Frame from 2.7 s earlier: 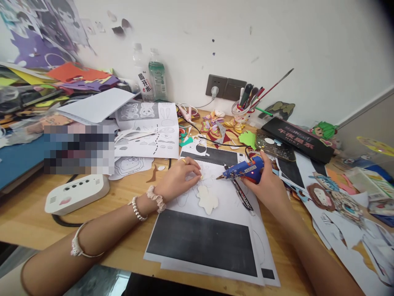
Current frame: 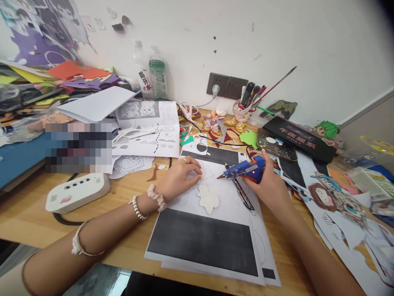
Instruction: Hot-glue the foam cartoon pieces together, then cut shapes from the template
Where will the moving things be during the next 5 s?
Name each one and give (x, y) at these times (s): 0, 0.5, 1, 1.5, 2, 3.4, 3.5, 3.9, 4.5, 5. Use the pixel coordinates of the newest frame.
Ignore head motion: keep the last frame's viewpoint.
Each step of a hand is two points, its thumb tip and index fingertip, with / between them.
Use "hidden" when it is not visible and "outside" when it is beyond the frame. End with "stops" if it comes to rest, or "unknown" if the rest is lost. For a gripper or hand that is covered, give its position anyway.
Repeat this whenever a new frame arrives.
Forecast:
white foam cartoon cat cutout: (208, 199) (208, 199) (208, 199) (208, 199) (208, 199) (208, 199) (208, 199) (208, 199) (209, 200) (216, 194)
left hand: (200, 175)/(201, 177) (200, 175)/(201, 177) (200, 174)/(201, 177) (200, 174)/(201, 177) (200, 174)/(201, 177) (200, 175)/(201, 177) (200, 175)/(201, 177) (200, 175)/(201, 177) (210, 208)/(211, 193) (213, 195)/(216, 194)

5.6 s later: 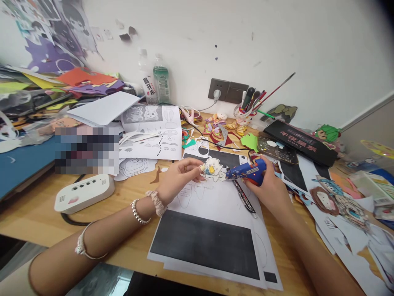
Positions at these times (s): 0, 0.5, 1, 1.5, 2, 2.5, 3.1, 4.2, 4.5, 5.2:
white foam cartoon cat cutout: (215, 169) (213, 163) (213, 164) (213, 163) (213, 164) (214, 164) (214, 166) (221, 233) stops
left hand: (205, 167)/(205, 166) (201, 167)/(201, 165) (201, 168)/(201, 165) (201, 168)/(202, 164) (201, 169)/(201, 165) (201, 169)/(201, 164) (202, 170)/(202, 166) (211, 223)/(217, 223) stops

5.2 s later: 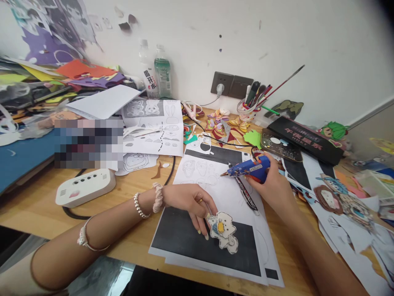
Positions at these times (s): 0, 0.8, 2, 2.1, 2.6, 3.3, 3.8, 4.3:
blue hot glue gun: (252, 168) (252, 167) (252, 166) (253, 166) (262, 164) (264, 163) (257, 166) (254, 168)
white foam cartoon cat cutout: (222, 229) (222, 230) (222, 229) (221, 230) (220, 217) stops
left hand: (211, 221)/(219, 221) (214, 222)/(219, 220) (216, 220)/(219, 220) (217, 221)/(219, 219) (215, 208)/(217, 208) (209, 171)/(201, 179) (206, 180)/(204, 179) (204, 190)/(210, 184)
right hand: (249, 175)/(265, 154) (249, 174)/(265, 154) (252, 173)/(266, 155) (251, 173)/(266, 154) (256, 171)/(273, 153) (256, 173)/(267, 177) (255, 176)/(268, 178) (251, 178)/(264, 179)

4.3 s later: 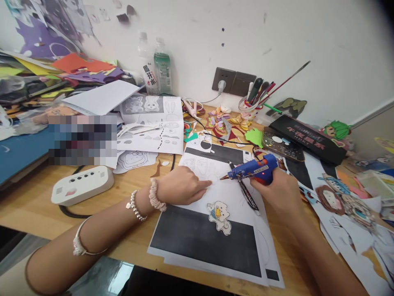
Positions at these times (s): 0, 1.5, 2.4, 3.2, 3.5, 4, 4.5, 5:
left hand: (205, 190)/(210, 183) (205, 181)/(200, 181) (207, 186)/(207, 185) (202, 185)/(214, 184) (205, 186)/(208, 187) (204, 186)/(206, 187) (204, 186)/(205, 182) (204, 184)/(204, 183)

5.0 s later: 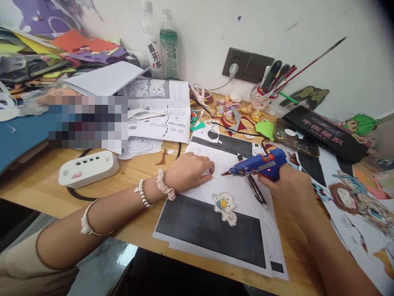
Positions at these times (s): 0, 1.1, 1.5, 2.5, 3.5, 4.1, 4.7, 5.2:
blue hot glue gun: (262, 164) (258, 166) (259, 166) (262, 166) (287, 157) (285, 157) (293, 160) (268, 171)
left hand: (211, 174)/(210, 173) (214, 179)/(213, 178) (215, 180)/(211, 181) (215, 181)/(210, 181) (217, 180)/(210, 180) (217, 180)/(211, 181) (216, 180)/(210, 181) (213, 181)/(210, 182)
right hand: (258, 170)/(272, 177) (258, 172)/(271, 179) (259, 172)/(270, 175) (261, 172)/(271, 170) (268, 166)/(291, 175) (267, 166)/(269, 173) (271, 169)/(279, 173) (259, 179)/(268, 182)

